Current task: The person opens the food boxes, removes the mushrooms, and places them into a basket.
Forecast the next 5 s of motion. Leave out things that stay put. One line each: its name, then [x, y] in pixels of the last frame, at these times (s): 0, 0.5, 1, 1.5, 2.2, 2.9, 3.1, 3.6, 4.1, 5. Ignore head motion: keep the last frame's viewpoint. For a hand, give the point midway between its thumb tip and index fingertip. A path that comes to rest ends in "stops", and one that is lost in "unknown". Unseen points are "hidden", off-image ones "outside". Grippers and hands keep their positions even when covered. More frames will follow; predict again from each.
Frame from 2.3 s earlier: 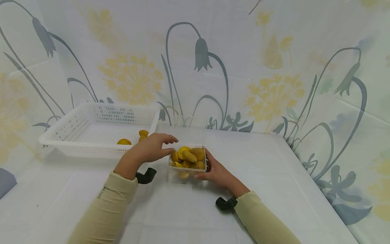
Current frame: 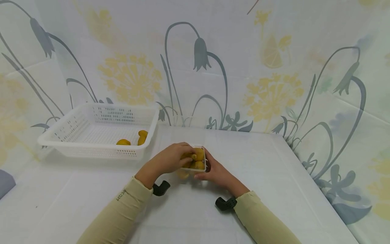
yellow mushroom: [190, 157] [187, 151] [187, 150] [186, 146] [170, 136] [151, 127] [146, 125] [136, 125] [129, 130] [120, 131]
left hand: [196, 157] [193, 149] [193, 146] [192, 143] [177, 131] [155, 118] [150, 116] [138, 116] [133, 120] [125, 128]

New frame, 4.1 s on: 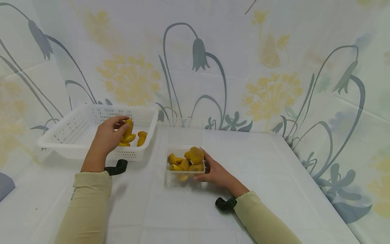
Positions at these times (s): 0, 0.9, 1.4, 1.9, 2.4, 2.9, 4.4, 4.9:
yellow mushroom: [129, 131] [119, 132] [119, 136] hidden hidden hidden [104, 155] [104, 155]
left hand: [132, 121] [124, 129] [124, 134] [126, 137] [137, 133] [148, 134] [175, 144] [186, 149]

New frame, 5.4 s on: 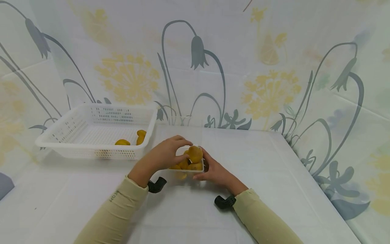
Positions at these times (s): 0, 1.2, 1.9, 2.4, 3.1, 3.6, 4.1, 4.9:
yellow mushroom: [194, 154] [195, 156] [195, 156] [195, 154] [191, 147] [186, 142] [181, 136] [171, 129]
left hand: [192, 152] [202, 156] [202, 156] [202, 155] [198, 149] [193, 144] [187, 138] [177, 131]

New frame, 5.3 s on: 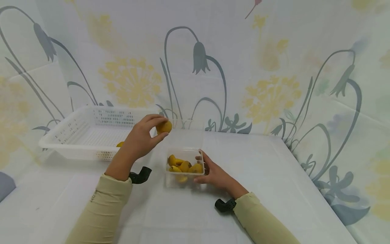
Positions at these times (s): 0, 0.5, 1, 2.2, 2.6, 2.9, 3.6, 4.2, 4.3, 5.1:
yellow mushroom: [164, 127] [153, 122] [142, 121] [136, 133] [137, 135] [138, 137] stops
left hand: [170, 128] [159, 122] [148, 119] [141, 126] [142, 129] [142, 131] [145, 131] [152, 131] [153, 131] [166, 139]

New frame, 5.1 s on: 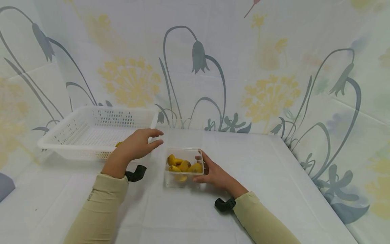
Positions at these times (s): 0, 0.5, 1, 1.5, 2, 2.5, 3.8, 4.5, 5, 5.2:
yellow mushroom: [178, 173] [178, 173] [178, 173] [178, 173] [178, 173] [178, 173] [180, 173] [179, 171] [176, 166] [174, 163]
left hand: [165, 138] [170, 142] [176, 146] [182, 153] [184, 160] [183, 165] [183, 169] [181, 166] [182, 161] [181, 158]

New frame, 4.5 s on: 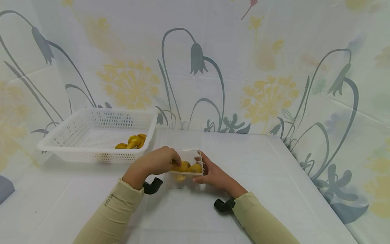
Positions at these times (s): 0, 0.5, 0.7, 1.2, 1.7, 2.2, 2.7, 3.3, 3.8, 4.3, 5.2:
yellow mushroom: [178, 172] [175, 167] [174, 164] [171, 158] [169, 151] [160, 141] [148, 134] [136, 133] [125, 136] [115, 139] [109, 147]
left hand: [180, 167] [181, 162] [180, 159] [176, 152] [169, 143] [157, 134] [144, 128] [132, 125] [122, 126] [116, 128] [114, 131]

